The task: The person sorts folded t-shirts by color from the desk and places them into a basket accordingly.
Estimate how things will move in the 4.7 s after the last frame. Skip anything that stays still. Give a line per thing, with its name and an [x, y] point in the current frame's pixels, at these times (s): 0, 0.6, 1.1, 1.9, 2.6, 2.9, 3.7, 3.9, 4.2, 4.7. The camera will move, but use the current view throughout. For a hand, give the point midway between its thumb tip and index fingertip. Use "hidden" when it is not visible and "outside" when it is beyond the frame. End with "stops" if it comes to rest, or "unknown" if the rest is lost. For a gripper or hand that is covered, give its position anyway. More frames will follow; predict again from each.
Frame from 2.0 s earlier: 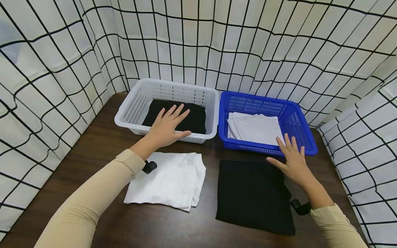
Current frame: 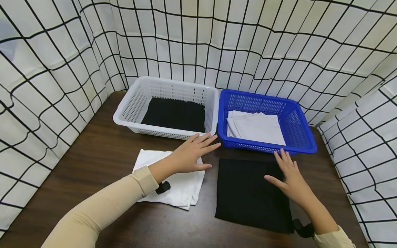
left hand: [208, 155] [212, 168] [212, 170] [214, 172] [215, 169] [216, 169] [218, 176] [218, 176] [218, 175] [218, 169]
right hand: [261, 163] [268, 172] [270, 175] [272, 172] [265, 182] [262, 184] [265, 182] [265, 182] [267, 182] [270, 180]

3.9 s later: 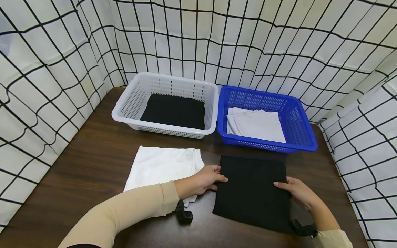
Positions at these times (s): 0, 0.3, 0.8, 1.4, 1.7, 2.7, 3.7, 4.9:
folded black t-shirt: [253, 192] [254, 191] [254, 189] [246, 181] [243, 176] [230, 158] [220, 141] [206, 121]
left hand: [218, 174] [217, 172] [217, 167] [208, 161] [205, 155] [192, 138] [181, 122] [167, 104]
right hand: [264, 180] [266, 180] [270, 178] [265, 170] [263, 166] [250, 150] [241, 133] [226, 112]

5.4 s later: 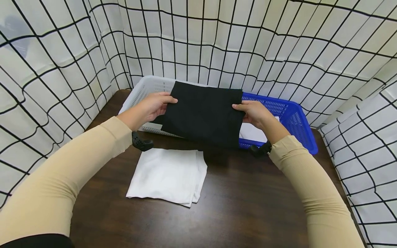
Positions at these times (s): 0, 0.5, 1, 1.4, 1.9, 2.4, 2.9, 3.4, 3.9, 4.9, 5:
folded black t-shirt: [204, 114] [202, 107] [199, 99] [195, 96] [188, 94] [186, 99] [183, 105] [181, 109] stops
left hand: [168, 98] [167, 90] [164, 83] [159, 79] [153, 77] [153, 83] [154, 95] [155, 100] [149, 103] [141, 101] [141, 103]
right hand: [224, 106] [224, 99] [221, 91] [215, 86] [210, 85] [204, 90] [199, 99] [197, 105] [197, 107] [214, 122] [216, 125]

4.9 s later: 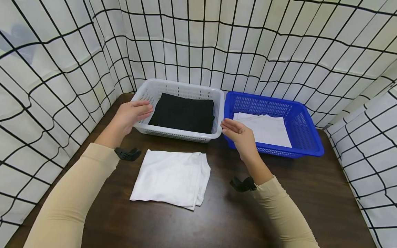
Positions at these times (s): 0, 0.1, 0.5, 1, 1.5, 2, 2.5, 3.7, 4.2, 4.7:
left hand: [144, 104] [143, 106] [136, 120] [124, 139] [129, 151] [129, 157] [130, 160] [135, 163] [138, 165] [147, 171]
right hand: [216, 124] [219, 127] [220, 140] [215, 161] [212, 173] [207, 176] [205, 175] [201, 173] [192, 173] [187, 177]

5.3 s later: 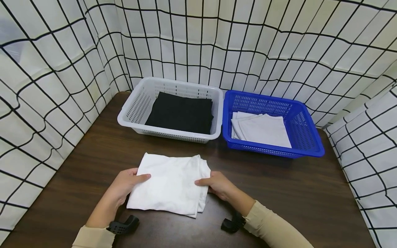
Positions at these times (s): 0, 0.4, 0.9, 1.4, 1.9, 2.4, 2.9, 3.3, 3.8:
folded white t-shirt: [170, 184] [175, 181] [188, 175] [210, 156] [222, 142] [233, 124] [245, 113] [252, 102] [260, 91]
left hand: [144, 174] [148, 170] [159, 162] [177, 144] [187, 129] [200, 111] [212, 99] [219, 88] [226, 79]
right hand: [188, 179] [194, 177] [209, 172] [231, 152] [241, 139] [253, 121] [262, 112] [270, 102] [277, 89]

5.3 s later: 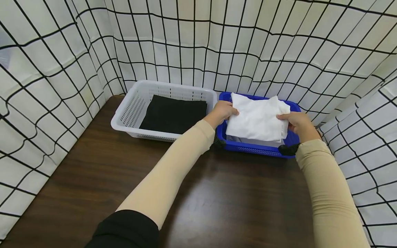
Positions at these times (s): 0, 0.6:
left hand: [230, 110] [226, 120]

